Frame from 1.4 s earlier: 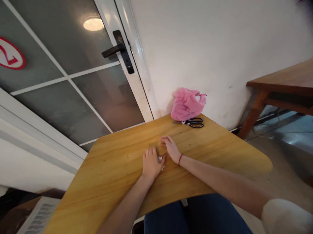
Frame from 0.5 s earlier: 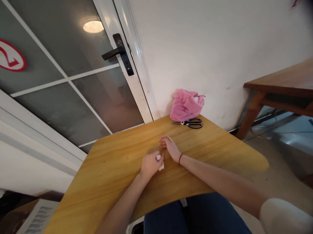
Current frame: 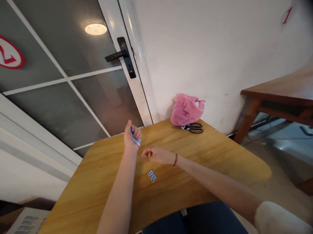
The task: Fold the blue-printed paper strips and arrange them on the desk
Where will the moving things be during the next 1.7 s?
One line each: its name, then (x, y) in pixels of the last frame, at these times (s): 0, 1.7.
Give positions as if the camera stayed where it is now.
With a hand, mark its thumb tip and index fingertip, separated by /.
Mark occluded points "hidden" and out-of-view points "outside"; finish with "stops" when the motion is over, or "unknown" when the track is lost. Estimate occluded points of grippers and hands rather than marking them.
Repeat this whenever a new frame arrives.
bunch of blue-printed paper pieces: (135, 138) (146, 133)
left hand: (131, 119)/(132, 132) (140, 124)/(142, 126)
right hand: (142, 160)/(142, 158) (147, 127)/(148, 126)

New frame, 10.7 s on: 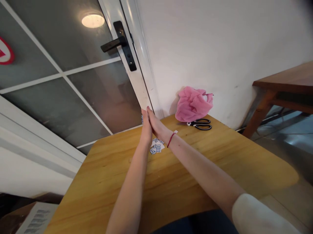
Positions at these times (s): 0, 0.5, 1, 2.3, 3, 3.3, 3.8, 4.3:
bunch of blue-printed paper pieces: (156, 145) (157, 145) (157, 145) (163, 154) (168, 163) (171, 161) (172, 161) (163, 156)
left hand: (143, 111)/(146, 109) (150, 113)/(147, 107) (151, 115)/(146, 108) unknown

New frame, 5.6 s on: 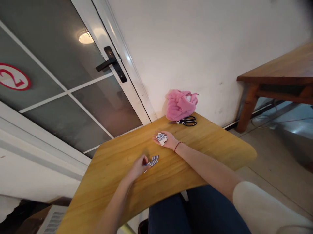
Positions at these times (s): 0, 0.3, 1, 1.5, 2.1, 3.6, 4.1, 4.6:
bunch of blue-printed paper pieces: (161, 138) (161, 138) (160, 138) (160, 138) (157, 143) (120, 76) (157, 146) (157, 146)
left hand: (150, 167)/(147, 164) (155, 162)/(153, 154) (156, 166)/(153, 162) (158, 166)/(154, 162) (154, 138)/(151, 135) (123, 148)/(124, 149) (124, 147)/(125, 148) (139, 143)/(140, 141)
right hand: (161, 132)/(157, 131) (161, 132)/(158, 131) (161, 131)/(158, 131) (161, 131)/(157, 132) (159, 133)/(153, 135) (103, 82)/(113, 85) (107, 82)/(122, 88) (163, 139)/(162, 135)

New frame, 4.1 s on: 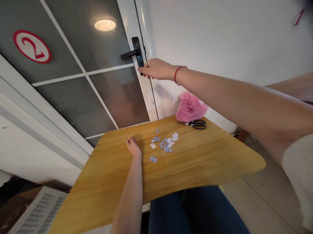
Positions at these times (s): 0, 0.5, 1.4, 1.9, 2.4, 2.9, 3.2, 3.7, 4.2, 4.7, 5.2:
blue-printed paper strip: (154, 159) (154, 159) (154, 159) (154, 159) (154, 159) (154, 159) (154, 159) (154, 160) (166, 159) (167, 152) (166, 153)
left hand: (132, 139)/(133, 140) (148, 138)/(148, 136) (152, 137)/(154, 138) (147, 143)/(150, 146) (158, 144)/(160, 138) (160, 144)/(161, 143) (158, 148)/(159, 146) (155, 161)/(153, 158) (165, 160)/(165, 159) (154, 150)/(154, 147) (163, 152)/(161, 155)
right hand: (139, 71)/(147, 80) (173, 137)/(170, 134) (165, 142)/(164, 141) (164, 149)/(163, 147) (167, 140)/(167, 139) (171, 137)/(170, 136) (169, 144)/(169, 144) (170, 159)/(166, 160) (167, 162)/(168, 159) (166, 152)/(169, 153) (166, 150)/(166, 155)

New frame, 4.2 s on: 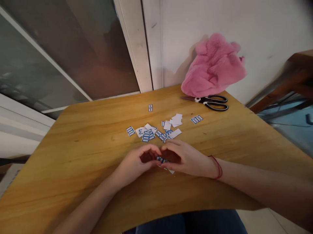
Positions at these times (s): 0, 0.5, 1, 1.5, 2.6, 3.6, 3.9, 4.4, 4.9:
blue-printed paper strip: (161, 160) (163, 150) (162, 152) (162, 145) (163, 143) (163, 142) (170, 135) (168, 138) (168, 138)
white-backed paper strip: hidden hidden hidden hidden hidden hidden (153, 136) (146, 148) (146, 151)
left hand: (159, 160)/(158, 157) (143, 137)/(144, 132) (157, 147)/(152, 150) (149, 137)/(147, 129) (135, 131)/(130, 126) (150, 139)/(152, 137) (150, 148)/(155, 144) (151, 147)/(148, 145) (147, 148)/(144, 147)
right hand: (161, 165)/(164, 158) (162, 151)/(165, 150) (163, 148)/(162, 152) (162, 144)/(161, 145) (161, 145)/(162, 146) (162, 142)/(163, 146) (168, 133)/(169, 138) (166, 136)/(168, 141) (166, 137)/(168, 141)

